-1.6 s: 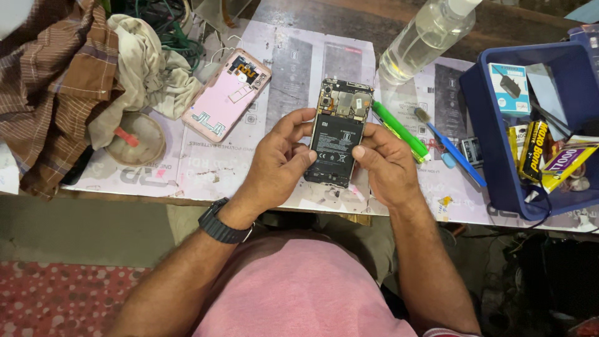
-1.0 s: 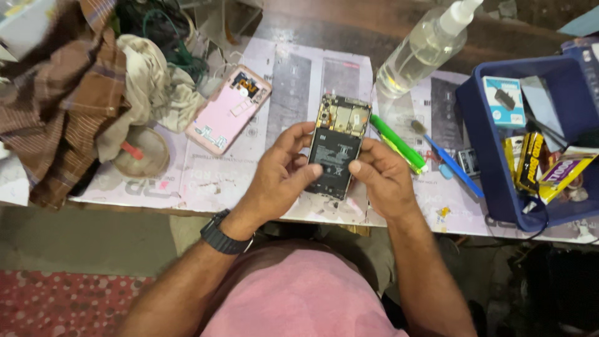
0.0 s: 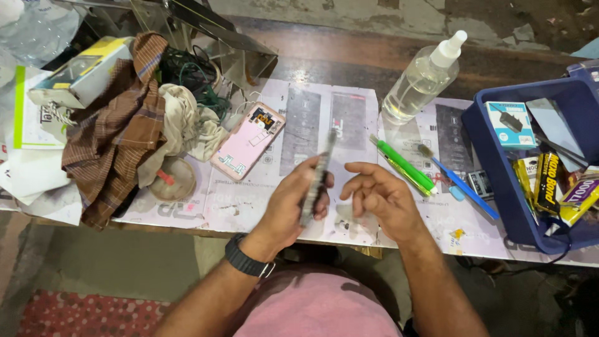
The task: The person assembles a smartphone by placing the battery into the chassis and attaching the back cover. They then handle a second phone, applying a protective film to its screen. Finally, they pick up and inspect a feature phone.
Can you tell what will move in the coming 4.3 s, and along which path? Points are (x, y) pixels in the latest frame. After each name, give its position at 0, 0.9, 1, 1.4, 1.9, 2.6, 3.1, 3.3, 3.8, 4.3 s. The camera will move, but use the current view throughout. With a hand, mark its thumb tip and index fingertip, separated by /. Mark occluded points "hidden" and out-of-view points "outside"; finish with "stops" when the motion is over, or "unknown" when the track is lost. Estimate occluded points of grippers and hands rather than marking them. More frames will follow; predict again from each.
smartphone body with black screen and battery: (318, 178) (349, 180) (349, 180) (350, 180) (351, 178) (346, 177) (348, 177) (348, 177) (349, 177) (355, 176)
pink phone back cover: (248, 141) (248, 141) (248, 141) (248, 141) (248, 141) (231, 139) (239, 131) (241, 130) (252, 149) (261, 149)
left hand: (308, 169)/(328, 157) (243, 138)/(246, 132) (242, 139)/(245, 134) (244, 137)/(247, 133) (282, 170)/(283, 168) (234, 165)/(214, 141) (233, 155)/(227, 149) (230, 151)/(229, 147) (246, 161)/(236, 150) (252, 159)/(237, 151)
right hand: (369, 199)/(351, 170) (364, 181)/(356, 164) (362, 181)/(355, 164) (363, 181)/(357, 160) (363, 180)/(357, 157) (359, 179)/(352, 159) (360, 180)/(355, 161) (361, 180)/(354, 162) (362, 180)/(356, 162) (369, 178)/(360, 159)

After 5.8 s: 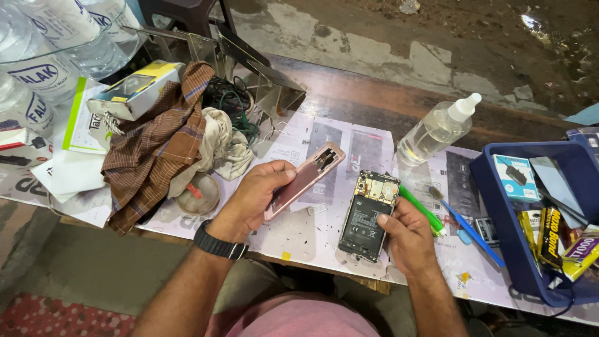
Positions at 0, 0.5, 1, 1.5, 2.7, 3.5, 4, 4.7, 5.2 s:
smartphone body with black screen and battery: (369, 215) (369, 218) (361, 218) (358, 228) (376, 211) (356, 198) (346, 198) (345, 207) (346, 216)
pink phone back cover: (303, 181) (327, 189) (320, 196) (338, 208) (427, 223) (432, 225) (401, 214) (359, 212) (352, 215)
left hand: (292, 172)/(299, 180) (301, 193)/(299, 190) (296, 194)/(300, 170) (315, 206)/(321, 198) (386, 224)/(362, 191) (366, 198)/(370, 187) (330, 191)/(361, 188) (350, 231)/(352, 193) (346, 232)/(352, 197)
right hand: (381, 218)/(374, 198) (378, 222)/(375, 198) (370, 220)/(388, 183) (371, 218)/(380, 199) (439, 236)/(419, 195) (467, 220)/(420, 197) (412, 224)/(388, 192) (351, 243)/(364, 197) (352, 255)/(355, 210)

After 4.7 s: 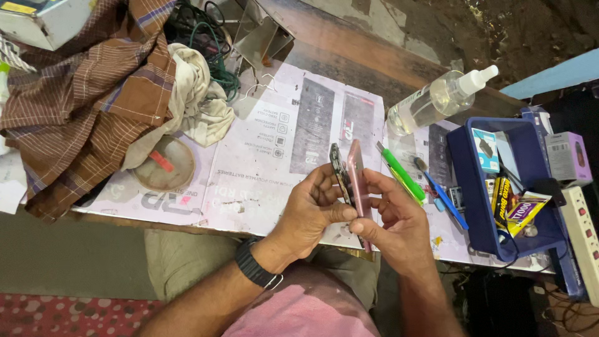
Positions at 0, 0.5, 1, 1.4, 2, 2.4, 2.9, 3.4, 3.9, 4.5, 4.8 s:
smartphone body with black screen and battery: (343, 183) (344, 194) (344, 193) (349, 196) (352, 194) (348, 191) (342, 189) (346, 189) (350, 189) (354, 185) (354, 186)
pink phone back cover: (359, 190) (353, 193) (354, 197) (355, 196) (355, 193) (351, 190) (342, 189) (347, 189) (351, 189) (355, 185) (356, 186)
left hand: (353, 212)/(350, 167) (350, 214)/(351, 172) (350, 219)/(351, 172) (352, 222)/(352, 175) (351, 219)/(356, 177) (350, 217)/(353, 184) (341, 202)/(344, 188) (325, 183)/(339, 174) (332, 189)/(331, 183) (332, 185)/(332, 177) (331, 186)/(332, 177)
right hand: (353, 225)/(364, 173) (353, 237)/(358, 189) (350, 250)/(362, 196) (351, 254)/(362, 201) (344, 242)/(358, 193) (342, 234)/(356, 190) (345, 232)/(399, 173) (359, 227)/(379, 187) (370, 226)/(397, 176) (372, 212)/(391, 176) (374, 212)/(391, 177)

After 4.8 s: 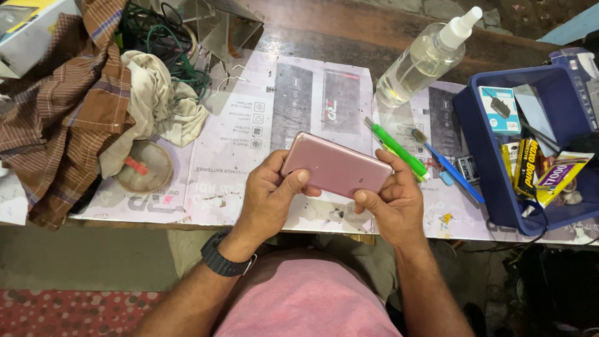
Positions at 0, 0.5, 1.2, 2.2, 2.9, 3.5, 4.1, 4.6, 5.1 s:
smartphone body with black screen and battery: (337, 168) (337, 172) (341, 174) (360, 181) (359, 181) (330, 178) (325, 177) (326, 186) (335, 190)
pink phone back cover: (337, 168) (337, 172) (341, 174) (360, 184) (360, 183) (331, 184) (324, 181) (326, 192) (336, 194)
left hand: (305, 171)/(310, 161) (304, 172)/(309, 168) (315, 184)/(312, 169) (348, 184)/(348, 177) (352, 185)/(348, 177) (320, 187)/(319, 177) (321, 184)/(317, 176) (319, 197)/(313, 183) (327, 200)/(322, 187)
right hand: (360, 192)/(378, 153) (360, 194)/(375, 158) (357, 198)/(378, 155) (355, 190)/(360, 171) (357, 190)/(362, 173) (336, 190)/(344, 176) (329, 186)/(334, 172) (336, 194)/(342, 179) (343, 194)/(351, 180)

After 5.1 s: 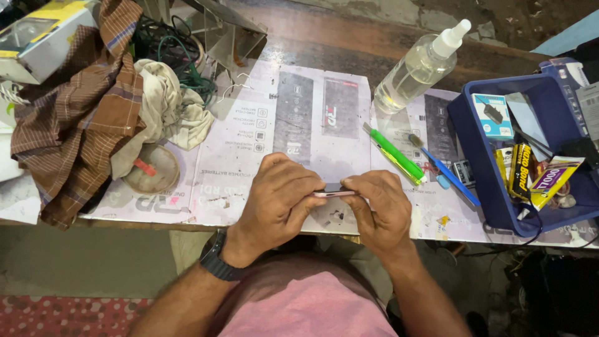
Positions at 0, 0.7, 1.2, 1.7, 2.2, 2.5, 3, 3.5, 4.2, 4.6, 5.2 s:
smartphone body with black screen and battery: (333, 190) (359, 192) (373, 184) (368, 168) (375, 169) (374, 170) (368, 172) (371, 171) (368, 171) (363, 170) (353, 173)
pink phone back cover: (334, 194) (360, 193) (374, 185) (368, 168) (375, 169) (374, 170) (368, 172) (371, 171) (368, 171) (363, 170) (353, 173)
small SIM card tray: hidden hidden hidden hidden (285, 172) (285, 172) (285, 168) (292, 165) (302, 159) (309, 166) (306, 164)
left hand: (325, 199)/(320, 186) (347, 201)/(340, 187) (353, 199)/(344, 189) (331, 182)/(322, 177) (300, 149)/(300, 147) (276, 149)/(278, 138) (284, 172)/(278, 159) (284, 170)/(277, 165) (302, 164)/(301, 158) (302, 167)/(303, 167) (305, 167)/(304, 163)
right hand: (341, 194)/(348, 180) (364, 198)/(369, 181) (379, 193)/(376, 181) (380, 168)/(374, 154) (388, 168)/(381, 149) (386, 170)/(380, 149) (383, 169)/(376, 151) (386, 170)/(378, 151) (384, 169)/(376, 152) (378, 167)/(370, 153) (368, 168)/(359, 155)

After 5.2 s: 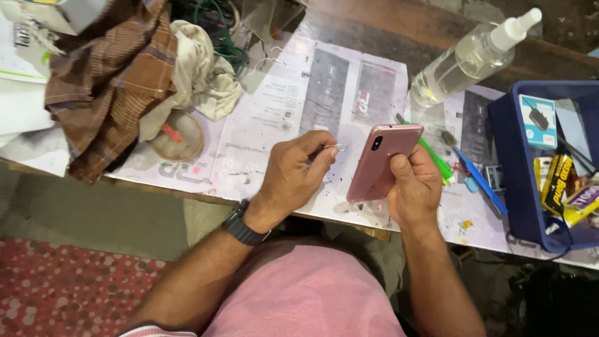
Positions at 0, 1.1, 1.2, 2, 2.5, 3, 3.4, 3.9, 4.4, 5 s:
smartphone body with black screen and battery: (383, 163) (375, 171) (375, 171) (359, 171) (384, 146) (372, 166) (384, 176) (383, 177) (375, 170) (372, 168)
pink phone back cover: (383, 163) (377, 171) (377, 172) (381, 157) (384, 146) (372, 166) (374, 181) (374, 179) hidden hidden
small SIM card tray: (336, 147) (356, 148) (358, 147) (361, 141) (357, 123) (368, 126) (363, 132) (360, 140) (349, 138) (348, 132)
left hand: (334, 150)/(334, 145) (347, 144)/(348, 144) (348, 143)/(349, 144) (350, 139)/(350, 141) (343, 124)/(344, 128) (356, 126)/(358, 132) (350, 130)/(350, 139) (352, 137)/(348, 147) (339, 133)/(342, 139) (341, 129)/(345, 136)
right hand: (400, 160)/(391, 144) (392, 151)/(377, 143) (394, 151)/(377, 143) (373, 170)/(371, 176) (386, 158)/(386, 153) (387, 167)/(361, 140) (397, 165)/(368, 141) (395, 164)/(367, 146) (375, 165)/(373, 144) (372, 162)/(373, 141)

